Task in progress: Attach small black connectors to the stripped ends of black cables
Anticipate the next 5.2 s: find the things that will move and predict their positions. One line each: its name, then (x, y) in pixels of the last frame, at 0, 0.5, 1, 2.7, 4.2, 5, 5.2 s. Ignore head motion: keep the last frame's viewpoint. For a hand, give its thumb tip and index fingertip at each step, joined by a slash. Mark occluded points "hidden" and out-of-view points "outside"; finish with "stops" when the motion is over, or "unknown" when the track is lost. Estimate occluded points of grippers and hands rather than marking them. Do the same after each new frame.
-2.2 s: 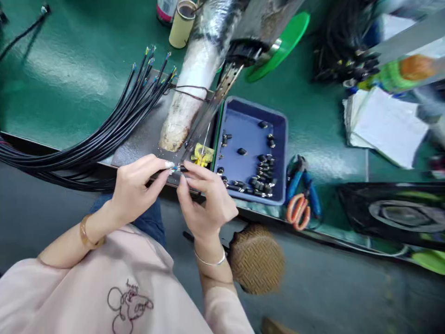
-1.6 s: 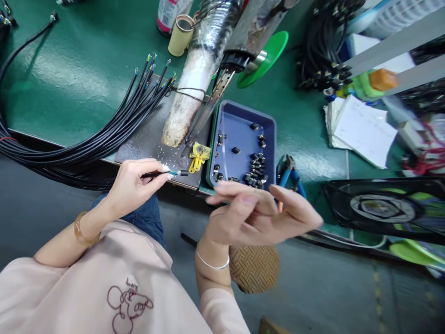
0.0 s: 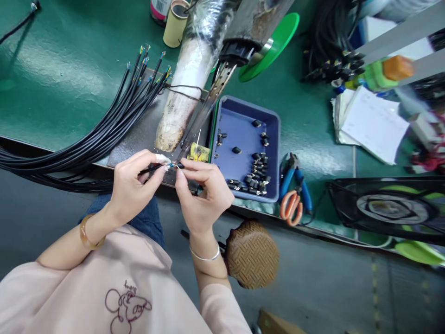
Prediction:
black cable with stripped end: (147, 170) (150, 171) (150, 170) (165, 218) (144, 218) (143, 196) (142, 190)
small black connector: (180, 165) (180, 166) (180, 167) (185, 222) (177, 206) (180, 196) (177, 188)
silver solder wire: (199, 137) (197, 140) (198, 139) hidden (190, 154) (194, 151) (202, 174)
left hand: (164, 166)/(167, 169) (165, 167)/(168, 170) (164, 168)/(167, 171) (165, 220)/(154, 228) (161, 215)/(167, 217) (164, 196)/(165, 198) (162, 189)/(163, 193)

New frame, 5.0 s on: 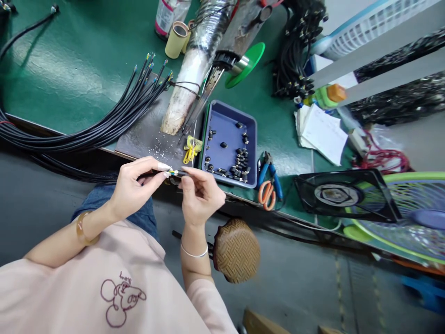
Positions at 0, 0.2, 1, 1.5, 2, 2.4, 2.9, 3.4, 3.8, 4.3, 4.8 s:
black cable with stripped end: (149, 173) (148, 169) (153, 161) (154, 156) (154, 154) (152, 159) (167, 171) (146, 173) (163, 174) (149, 171) (151, 170)
small black connector: (181, 173) (178, 167) (181, 154) (182, 148) (181, 146) (181, 157) (188, 171) (183, 178) (176, 167) (182, 173) (180, 173)
silver solder wire: (194, 135) (200, 151) (203, 121) (205, 123) (203, 122) (199, 124) (199, 127) (204, 131) (206, 132) (204, 132) (202, 131)
left hand: (168, 173)/(168, 175) (166, 169)/(166, 172) (168, 157)/(170, 162) (170, 150)/(173, 154) (169, 150)/(170, 154) (167, 159)/(168, 163) (166, 172)/(172, 172) (167, 175)/(164, 184) (165, 174)/(171, 176) (172, 175)/(163, 178) (173, 177)/(167, 182)
right hand: (186, 177)/(183, 172) (222, 182)/(225, 175) (182, 162)/(182, 169) (181, 154)/(182, 160) (180, 158)/(181, 165) (188, 163)/(188, 166) (184, 166)/(181, 179) (189, 175)/(186, 166) (175, 171)/(174, 178) (183, 173)/(182, 174) (180, 173)/(174, 173)

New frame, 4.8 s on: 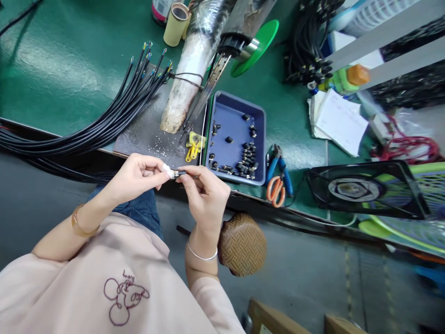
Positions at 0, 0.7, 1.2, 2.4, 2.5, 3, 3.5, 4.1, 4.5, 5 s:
black cable with stripped end: (150, 172) (151, 157) (153, 149) (151, 158) (151, 163) (149, 164) (154, 156) (154, 152) (152, 157) (151, 187)
small black connector: (181, 173) (181, 157) (182, 147) (183, 160) (183, 163) (180, 162) (182, 150) (183, 146) (181, 152) (170, 198)
silver solder wire: (204, 128) (201, 120) (206, 119) (199, 124) (201, 124) (207, 123) (211, 121) (209, 116) (207, 118) (205, 128)
left hand: (174, 178)/(168, 184) (179, 160)/(167, 164) (183, 153)/(169, 156) (177, 164)/(168, 159) (178, 166)/(168, 163) (173, 162)/(165, 163) (173, 154)/(164, 156) (172, 150)/(166, 154) (170, 155)/(163, 159) (147, 193)/(153, 189)
right hand: (182, 174)/(175, 173) (191, 167)/(192, 165) (181, 156)/(181, 163) (193, 161)/(193, 165) (189, 165)/(190, 170) (195, 163)/(196, 167) (181, 157)/(180, 161) (179, 151)/(180, 156) (177, 160)/(178, 167) (227, 167)/(228, 169)

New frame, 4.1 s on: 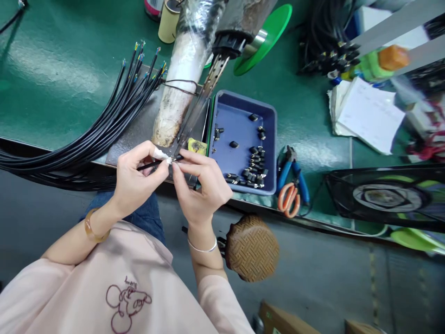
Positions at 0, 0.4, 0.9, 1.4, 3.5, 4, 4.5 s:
black cable with stripped end: (147, 166) (145, 171) (148, 199) hidden hidden hidden hidden
small black connector: (178, 159) (176, 165) (168, 210) hidden hidden hidden hidden
silver solder wire: (206, 126) (204, 128) (201, 141) (206, 149) (204, 161) (206, 156) (204, 141)
left hand: (167, 163)/(160, 168) (165, 169)/(157, 173) (144, 206)/(150, 201) (77, 170)/(67, 151) unknown
right hand: (174, 164)/(175, 171) (173, 174)/(174, 182) (227, 186)/(228, 187) (225, 200)/(221, 200) (229, 212)/(231, 213) (231, 210)/(230, 212) (227, 197)/(232, 201)

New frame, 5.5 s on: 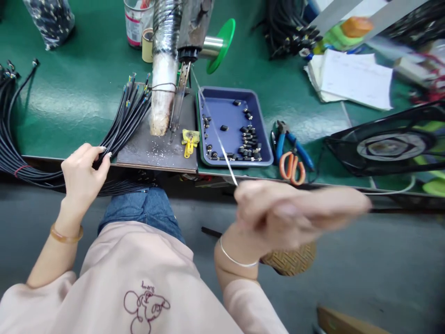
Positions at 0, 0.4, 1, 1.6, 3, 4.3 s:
silver solder wire: (216, 133) (207, 126) (197, 118) (194, 122) (196, 127) (194, 127)
black cable with stripped end: (111, 148) (109, 179) (153, 174) (156, 177) (158, 182) (154, 182)
left hand: (107, 154)/(107, 156) (130, 182)/(132, 175) (172, 171)/(167, 171) (173, 173)/(173, 179) (173, 178)/(173, 184) (174, 173)/(166, 184)

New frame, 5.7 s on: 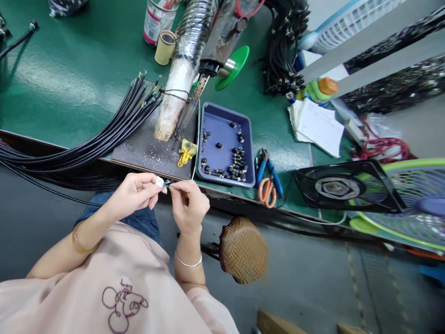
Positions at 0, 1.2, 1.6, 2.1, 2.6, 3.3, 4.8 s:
silver solder wire: (198, 137) (215, 118) (212, 117) (201, 127) (198, 127) (200, 123) (198, 127)
black cable with stripped end: (149, 186) (139, 175) (140, 174) (144, 171) (149, 165) (152, 157) (149, 163)
small black connector: hidden hidden (217, 158) (187, 164) (175, 163) (176, 153) (171, 165)
left hand: (172, 185)/(159, 196) (161, 176)/(153, 177) (167, 177)/(157, 175) (173, 169)/(162, 178) (178, 163)/(166, 173) (182, 152)/(168, 161) (179, 165)/(164, 171)
right hand: (173, 186)/(170, 190) (217, 150)/(221, 155) (215, 156)/(219, 160) (190, 165)/(191, 169) (176, 167)/(178, 174) (177, 159)/(175, 165) (175, 164)/(176, 171)

